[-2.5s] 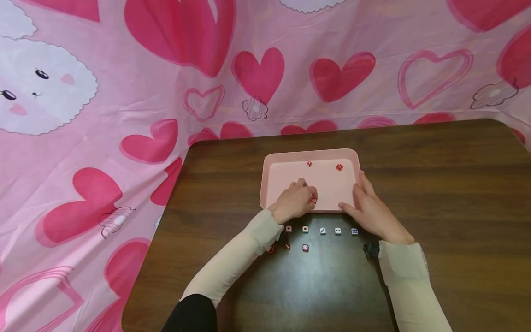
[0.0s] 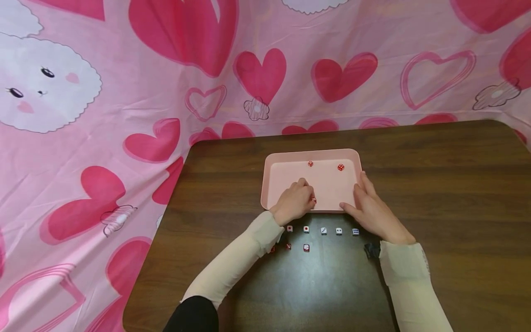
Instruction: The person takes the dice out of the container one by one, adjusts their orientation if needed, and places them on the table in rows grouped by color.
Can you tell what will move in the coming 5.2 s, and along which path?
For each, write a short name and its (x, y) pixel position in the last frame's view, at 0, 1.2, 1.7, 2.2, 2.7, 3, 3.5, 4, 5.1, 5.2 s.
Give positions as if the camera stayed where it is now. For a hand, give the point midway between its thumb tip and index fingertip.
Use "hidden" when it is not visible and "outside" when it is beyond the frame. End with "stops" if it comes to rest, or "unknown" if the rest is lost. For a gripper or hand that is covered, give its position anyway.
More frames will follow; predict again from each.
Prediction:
red die with white pips: (314, 200) (312, 198) (309, 197) (307, 198) (307, 202) (309, 205) (313, 211) (316, 218) (321, 237) (321, 239)
left hand: (314, 202) (310, 201) (308, 201) (306, 203) (308, 205) (309, 209) (313, 216) (316, 222) (320, 241) (320, 242)

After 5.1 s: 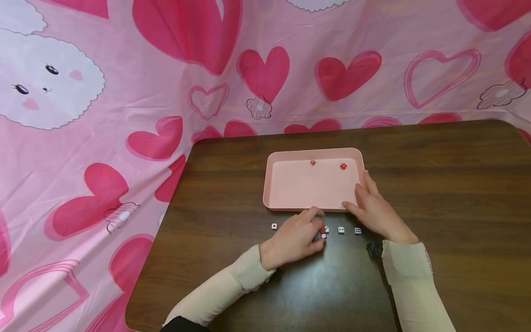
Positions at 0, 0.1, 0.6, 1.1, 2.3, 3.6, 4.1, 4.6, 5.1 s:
left hand: (323, 240) (323, 241) (325, 248) (324, 247) (325, 248) (325, 248) (324, 248) (326, 239) (320, 212)

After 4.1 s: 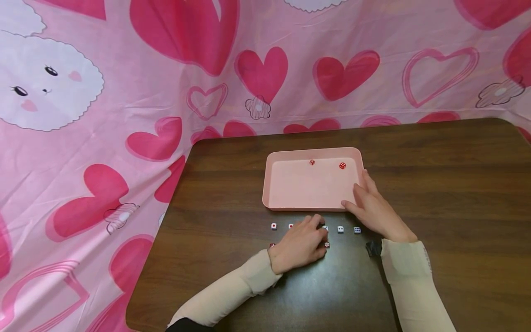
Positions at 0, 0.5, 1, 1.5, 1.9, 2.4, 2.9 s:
left hand: (324, 248) (326, 239) (320, 212) (310, 180) (304, 156) (308, 152) (310, 162)

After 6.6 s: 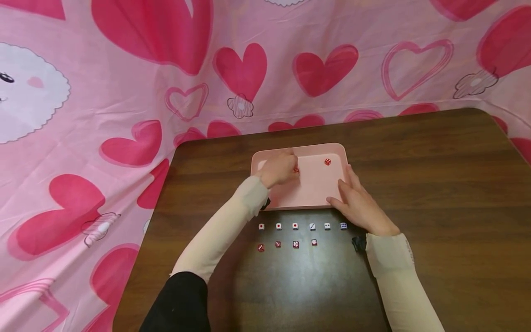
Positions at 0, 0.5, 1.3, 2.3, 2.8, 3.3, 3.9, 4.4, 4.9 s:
red die with white pips: (296, 170) (301, 179) (307, 192) (314, 205) (317, 213) (322, 224) (327, 235) (329, 238) (328, 240)
left hand: (296, 173) (300, 181) (308, 191) (313, 205) (317, 214) (321, 226) (327, 236) (330, 239) (328, 242)

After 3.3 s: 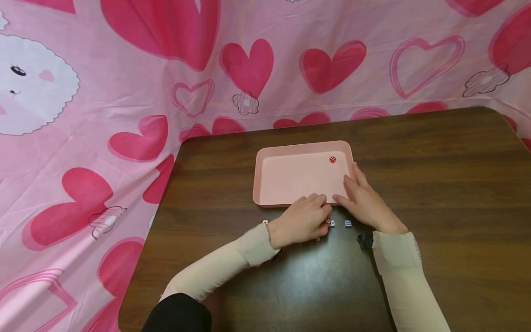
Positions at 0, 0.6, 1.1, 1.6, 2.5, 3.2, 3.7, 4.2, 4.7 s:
red die with white pips: (328, 221) (333, 233) (335, 236) stops
left hand: (327, 224) (332, 234) (335, 237) (333, 240) (333, 239) (331, 238) (330, 219) (332, 196) (330, 170)

